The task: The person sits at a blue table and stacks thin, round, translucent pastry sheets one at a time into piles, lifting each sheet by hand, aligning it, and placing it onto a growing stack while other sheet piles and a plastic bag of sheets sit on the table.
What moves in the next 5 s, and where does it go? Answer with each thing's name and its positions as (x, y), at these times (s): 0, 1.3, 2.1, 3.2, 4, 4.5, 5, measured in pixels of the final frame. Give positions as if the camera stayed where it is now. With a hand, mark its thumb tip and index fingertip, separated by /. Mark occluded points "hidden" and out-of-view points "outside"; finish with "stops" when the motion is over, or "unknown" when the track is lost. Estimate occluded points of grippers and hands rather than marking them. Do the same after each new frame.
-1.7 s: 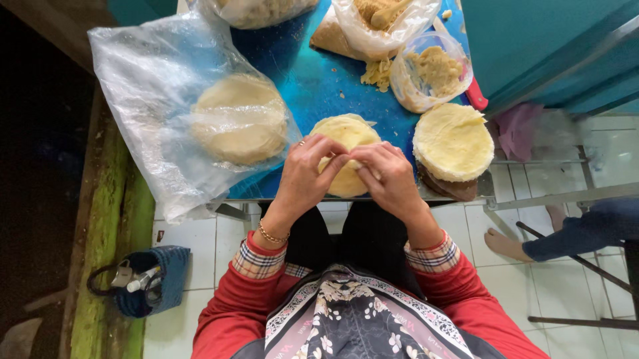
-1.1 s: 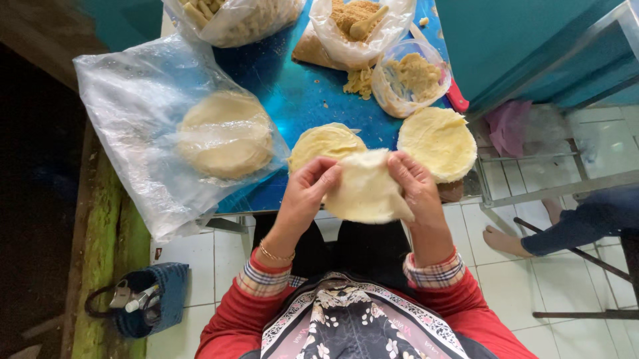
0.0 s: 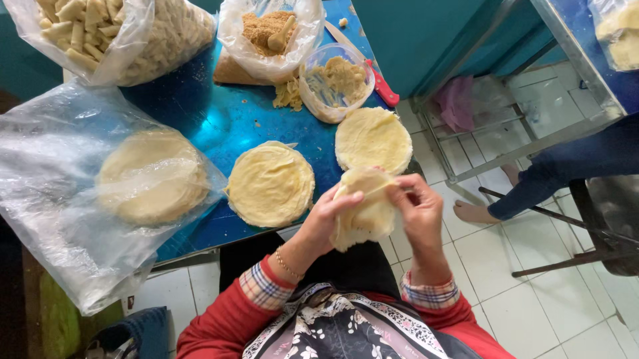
thin round pastry sheet: (363, 207) (376, 141) (373, 145) stops
small stack of round pastry sheets: (271, 184) (271, 184) (271, 184) (267, 183) (299, 121) (270, 178) (270, 180)
left hand: (355, 197)/(369, 177) (369, 176)/(370, 173) (282, 224)/(278, 204) (276, 217)/(271, 202) (261, 175)/(262, 155) (215, 167)/(264, 145) (219, 184)/(251, 147)
right hand: (389, 187)/(389, 184) (410, 141)/(412, 132) (332, 205)/(330, 189) (290, 192)/(291, 186) (313, 125)/(319, 112) (301, 194)/(290, 183) (270, 209)/(274, 198)

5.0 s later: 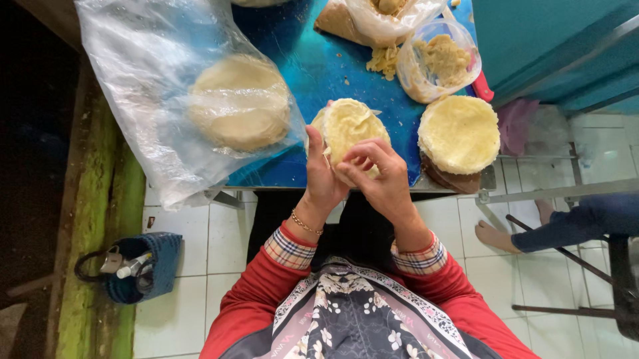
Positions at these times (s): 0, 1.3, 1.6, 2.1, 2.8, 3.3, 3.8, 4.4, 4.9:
thin round pastry sheet: hidden hidden hidden hidden (351, 140) (347, 150) (354, 163) (350, 173) (365, 184)
left hand: (304, 128)/(337, 103) (333, 140)/(344, 105) (330, 139)/(340, 105) (329, 136)/(339, 106) (335, 131)/(336, 104) (335, 130)/(337, 129) (339, 168)/(345, 144) (332, 172)/(344, 161) (338, 166)/(336, 154)
right hand: (342, 167)/(350, 157) (371, 125)/(381, 113) (372, 126)/(383, 115) (367, 129)/(378, 123) (352, 134)/(362, 120) (347, 147)/(353, 130) (365, 155)/(363, 147) (357, 169)/(346, 154) (388, 183)/(374, 179)

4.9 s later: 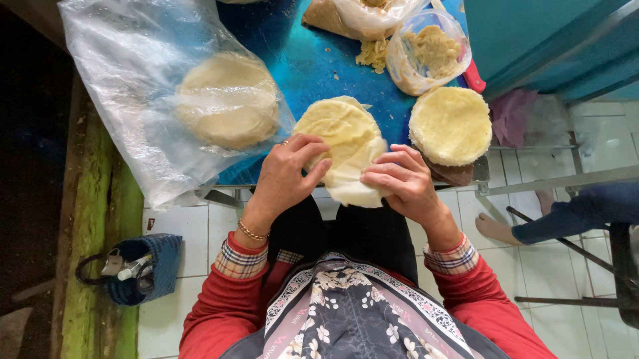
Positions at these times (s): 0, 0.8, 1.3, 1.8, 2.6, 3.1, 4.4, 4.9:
thin round pastry sheet: (354, 179) (420, 189) (448, 168) (448, 126) stops
left hand: (328, 163)/(326, 151) (397, 185)/(404, 176) (424, 141)/(430, 132) (423, 104)/(427, 85) (415, 108)/(423, 91) (329, 143)/(335, 128) (333, 144)/(334, 139) (347, 137)/(347, 134)
right hand: (380, 178)/(364, 175) (431, 171)/(424, 156) (477, 157)/(472, 153) (471, 107)/(475, 104) (463, 101)/(478, 101) (417, 123)/(416, 116) (355, 145)/(354, 137) (372, 136)/(377, 124)

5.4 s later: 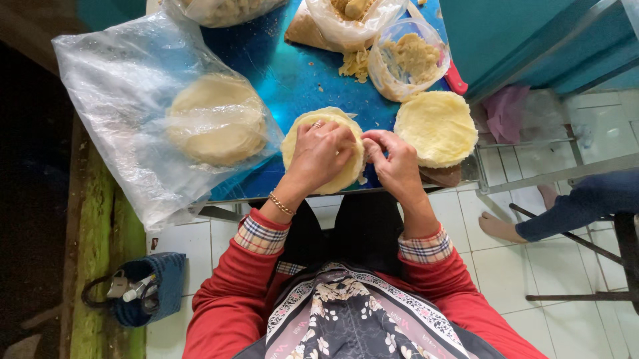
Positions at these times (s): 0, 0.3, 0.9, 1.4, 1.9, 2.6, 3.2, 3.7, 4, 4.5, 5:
thin torn pastry sheet: (326, 150) (327, 150) (325, 152) (322, 152) (320, 146) (316, 119) (350, 120) (380, 140) (402, 157) (439, 162) (436, 179)
left hand: (352, 149)/(350, 143) (349, 159)/(349, 150) (336, 163)/(340, 148) (337, 171)/(329, 172) (334, 171)/(317, 163) (307, 136)/(297, 134) (356, 104)/(354, 96) (335, 137)/(334, 130) (350, 161)/(348, 144) (379, 164)/(378, 161) (399, 197)/(398, 171)
right hand: (365, 144)/(365, 135) (358, 158)/(360, 150) (344, 171)/(351, 167) (340, 155)/(342, 149) (333, 158)/(329, 155) (325, 110)/(326, 105) (364, 112)/(370, 74) (379, 132)/(392, 129) (402, 146)/(411, 143) (445, 145)/(447, 132) (449, 163)/(442, 150)

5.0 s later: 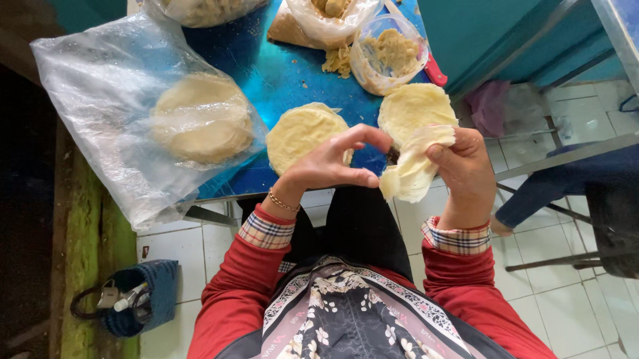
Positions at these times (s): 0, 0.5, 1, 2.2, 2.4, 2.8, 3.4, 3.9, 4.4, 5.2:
thin torn pastry sheet: (416, 163) (404, 146) (390, 171) (383, 174) (401, 178) (395, 185) (417, 154) (412, 120) stops
left hand: (382, 180)/(380, 157) (377, 129)/(381, 132) (388, 179)/(385, 168) (359, 176)/(362, 160) (368, 183)/(367, 163) (391, 177)/(403, 173) (399, 137)/(407, 133) (390, 102)/(388, 88) (392, 119)/(400, 107) (415, 139)/(420, 133)
right hand: (428, 148)/(422, 136) (420, 139)/(421, 136) (405, 170)/(399, 152) (417, 155)/(416, 150) (400, 168)/(401, 160) (422, 181)/(435, 140) (451, 143)/(448, 143) (441, 95)/(444, 94) (436, 101)/(447, 93) (455, 138)/(454, 137)

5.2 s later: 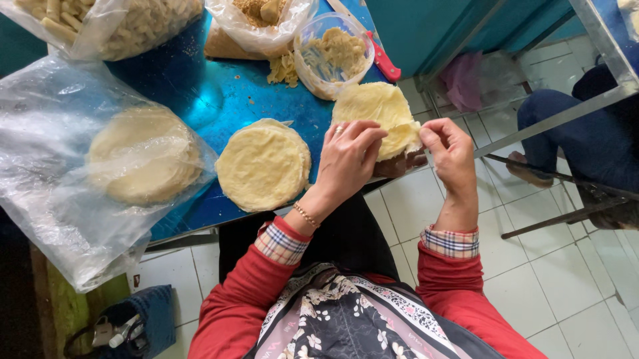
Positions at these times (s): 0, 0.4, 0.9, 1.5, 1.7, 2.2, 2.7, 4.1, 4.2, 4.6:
small torn pastry scrap: hidden hidden hidden hidden hidden hidden (402, 135) (266, 84) stops
left hand: (378, 143)/(382, 136) (405, 148)/(403, 130) (387, 142)/(390, 137) (380, 132)/(385, 121) (372, 147)/(378, 142) (361, 152)/(363, 150) (401, 136)/(400, 131) (277, 204)/(272, 195) (279, 203)/(274, 197) (271, 196)/(268, 194)
right hand: (423, 131)/(422, 131) (426, 130)/(425, 124) (396, 154)/(396, 127) (398, 137)/(395, 128) (412, 134)/(404, 128) (417, 137)/(407, 129) (402, 145)/(404, 132) (302, 151)/(293, 137) (298, 180)/(290, 162) (326, 174)/(324, 164)

